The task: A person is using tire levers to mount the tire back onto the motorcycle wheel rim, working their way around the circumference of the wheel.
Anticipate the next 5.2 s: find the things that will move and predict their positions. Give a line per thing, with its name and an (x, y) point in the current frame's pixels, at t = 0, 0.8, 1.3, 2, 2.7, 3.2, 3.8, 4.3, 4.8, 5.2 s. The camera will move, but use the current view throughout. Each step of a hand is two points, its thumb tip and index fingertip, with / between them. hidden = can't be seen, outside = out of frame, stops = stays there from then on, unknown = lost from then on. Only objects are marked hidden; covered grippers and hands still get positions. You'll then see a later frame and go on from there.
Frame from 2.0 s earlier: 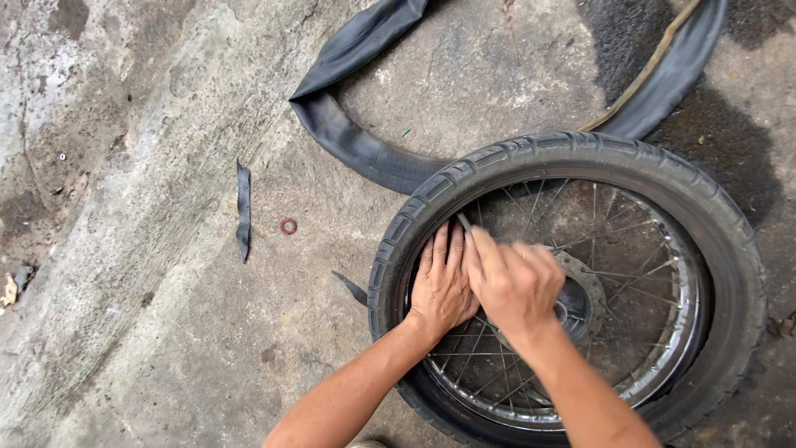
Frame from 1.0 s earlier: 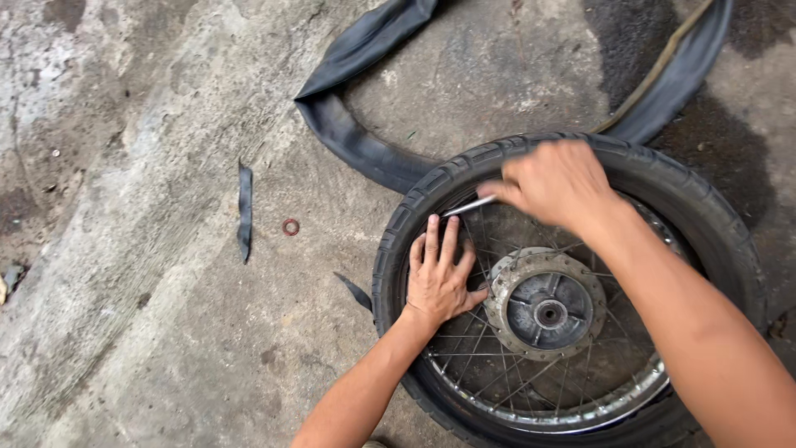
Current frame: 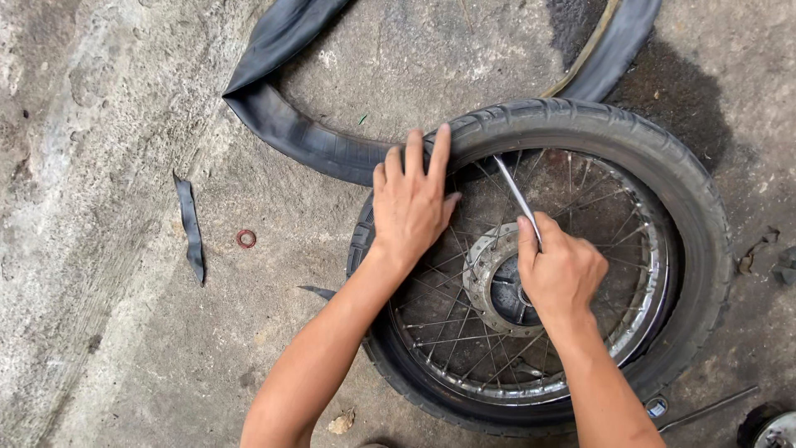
metal tire lever: (524, 208) (550, 117) (594, 202) (631, 100) (615, 243) (627, 223) (706, 163) (692, 158) (613, 210) (624, 194)
spoked motorcycle wheel with tire: (535, 274) (531, 272) (530, 269) (530, 268) (529, 272) (535, 268) (545, 262) (544, 267) (554, 271) (542, 272)
left hand: (455, 205)/(444, 134) (438, 179)/(445, 115) (451, 181)/(438, 119) (455, 172)/(444, 118) (460, 172)/(446, 117) (455, 176)/(441, 121) (451, 180)/(442, 127) (445, 189)/(432, 130) (455, 231)/(406, 188) (522, 154)/(528, 88)
right hand: (524, 224)/(534, 224) (556, 73)/(587, 102) (598, 235)/(604, 234) (611, 73)/(662, 82) (611, 277)/(614, 274) (620, 254)/(633, 238) (744, 124)/(759, 148) (768, 120)/(739, 162) (609, 241)/(616, 230) (618, 229)/(625, 212)

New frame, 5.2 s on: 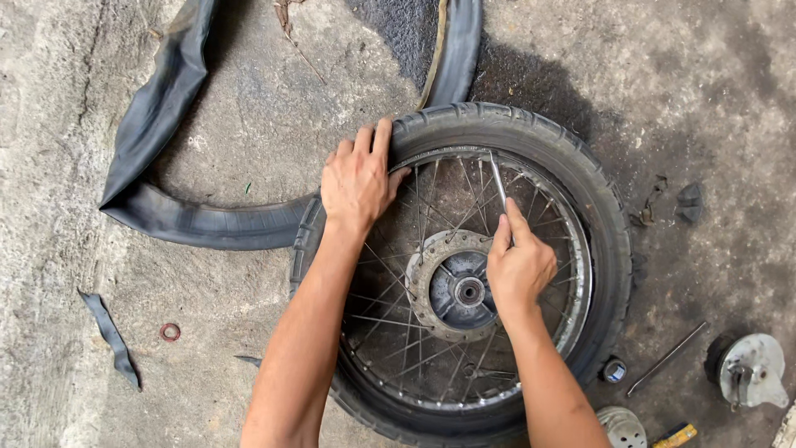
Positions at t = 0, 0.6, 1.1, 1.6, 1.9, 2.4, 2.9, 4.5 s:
metal tire lever: (501, 192) (526, 112) (526, 119) (526, 205) (624, 295) hidden hidden (674, 294)
spoked motorcycle wheel with tire: (465, 279) (472, 271) (472, 275) (472, 275) (460, 270) (473, 246) stops
inner tube with blue stripe: hidden hidden hidden hidden hidden outside outside (741, 382)
left hand: (404, 180)/(384, 124) (401, 176)/(374, 127) (401, 174)/(370, 135) (403, 174)/(366, 144) (396, 183)/(362, 158) (374, 385)/(363, 361) outside outside
right hand: (506, 225)/(508, 208) (533, 32)/(564, 72) (556, 19)/(562, 74) (562, 207)/(579, 232) (649, 334)/(641, 357) unknown

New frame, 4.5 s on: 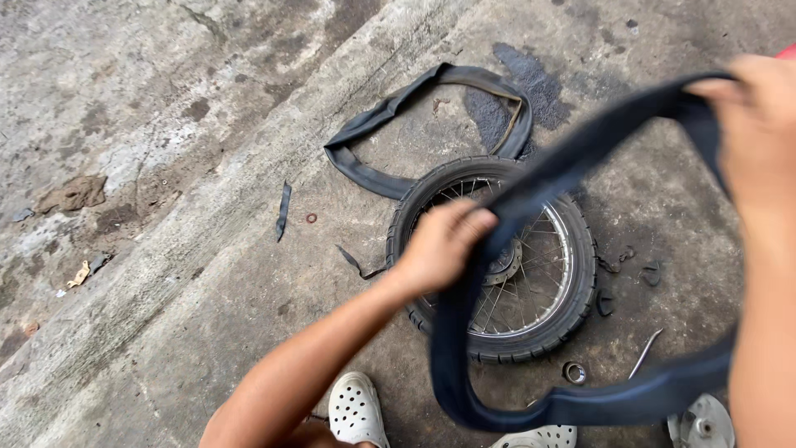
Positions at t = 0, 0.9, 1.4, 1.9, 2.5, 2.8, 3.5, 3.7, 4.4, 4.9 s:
inner tube with blue stripe: (597, 255) (502, 260) (498, 240) (493, 245) (503, 227) (494, 222) (492, 226) (496, 228) (500, 231) (503, 232)
left hand: (492, 221)/(489, 236) (403, 253)/(382, 230) (465, 383)/(457, 378) (448, 358)/(448, 324) (458, 316)/(449, 300) (447, 325)/(454, 302) (440, 364)/(458, 325) (438, 333)/(456, 318) (438, 342)/(453, 332) (480, 309)/(475, 293)
right hand: (708, 89)/(706, 90) (504, 380)/(504, 385) (600, 281)/(610, 270) (477, 363)/(484, 323) (484, 332)/(485, 299) (475, 336)/(472, 318) (455, 368)/(464, 326) (460, 366)/(461, 325) (467, 373)/(476, 346) (465, 371)/(477, 329)

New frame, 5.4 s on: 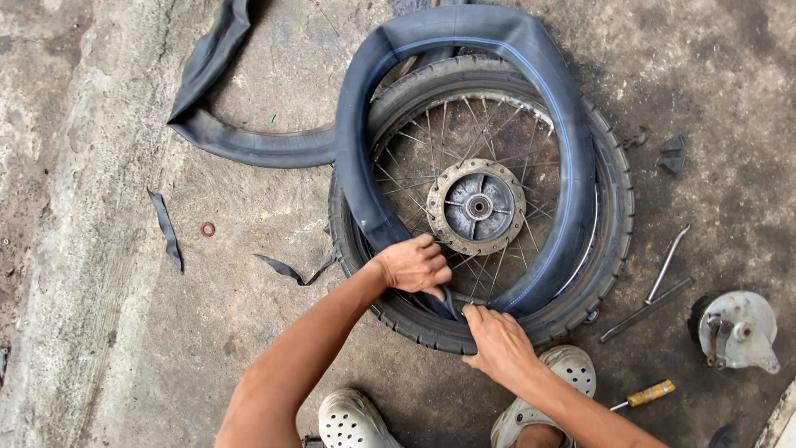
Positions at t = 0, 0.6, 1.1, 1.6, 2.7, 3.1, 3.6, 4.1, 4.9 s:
spoked motorcycle wheel with tire: (479, 205) (477, 207) (483, 207) (480, 209) (427, 225) (436, 223) (449, 224) stops
inner tube with blue stripe: (466, 162) (467, 161) (461, 166) (464, 173) (476, 192) (489, 194) (485, 248) (481, 250) (477, 259)
left hand: (447, 311)/(434, 278) (431, 344)/(440, 327) (426, 366)/(435, 341) (429, 346)/(427, 334) (276, 201)/(291, 168) (335, 239)/(287, 186) (412, 164)/(417, 139) (430, 168)/(423, 123) (436, 158)/(431, 125)
right hand: (466, 368)/(470, 324) (461, 373)/(461, 311) (466, 375)/(488, 343) (472, 373)/(484, 338) (510, 271)/(510, 253) (508, 252)/(511, 227) (482, 219)/(481, 195) (468, 116)/(445, 73) (455, 108)/(449, 96)

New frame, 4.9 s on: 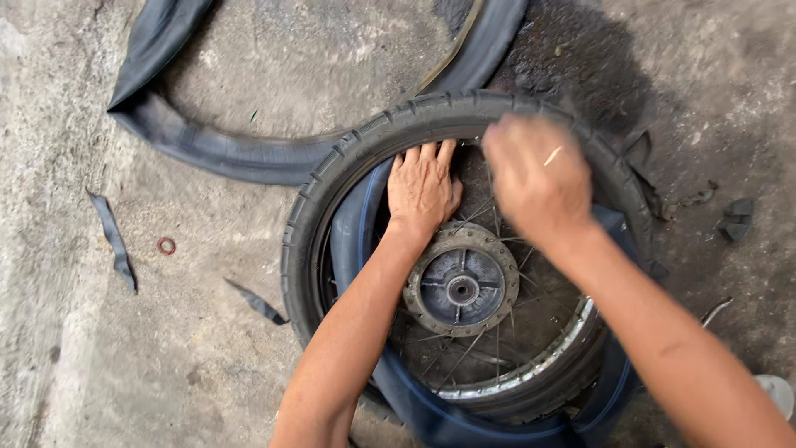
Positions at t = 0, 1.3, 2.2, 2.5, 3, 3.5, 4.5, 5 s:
inner tube with blue stripe: (485, 305) (487, 284) (489, 286) (490, 283) (495, 281) (493, 266) (491, 256) (489, 256)
left hand: (453, 186)/(452, 145) (465, 184)/(476, 132) (464, 184)/(471, 144) (464, 198)/(475, 138) (469, 182)/(477, 144) (467, 162)/(481, 135) (461, 155)/(476, 143) (485, 174)/(473, 134)
right hand: (496, 154)/(490, 135) (475, 195)/(487, 127) (484, 179)/(485, 155) (487, 179)/(486, 152) (487, 180)/(491, 155) (507, 164)/(495, 150) (525, 175)/(504, 143) (518, 171)/(494, 144)

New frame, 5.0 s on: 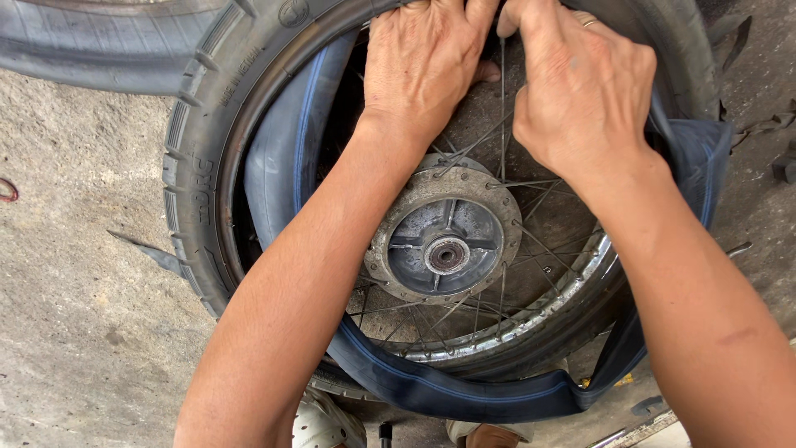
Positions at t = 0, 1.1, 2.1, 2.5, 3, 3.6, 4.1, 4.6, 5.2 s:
spoked motorcycle wheel with tire: (448, 224) (448, 222) (430, 225) (436, 224) (449, 235) (485, 220) (525, 192) (535, 199) (552, 218)
inner tube with blue stripe: (485, 214) (481, 223) (474, 255) (468, 257) (489, 261) (557, 230) (601, 171) (589, 174) (594, 202)
left hand: (488, 82)/(478, 11) (478, 47)/(458, 12) (480, 84)/(452, 24) (496, 87)/(459, 35) (396, 293)/(410, 215) (324, 364)/(384, 327) (376, 331)/(397, 297) (391, 353)/(388, 328) (379, 404)/(382, 373)
right hand: (545, 86)/(515, 34) (539, 94)/(503, 35) (466, 262)/(433, 218) (403, 380)/(395, 340) (456, 368)/(435, 333) (556, 347)/(526, 320) (402, 359)/(434, 315) (418, 364)/(428, 332) (429, 401)/(447, 367)

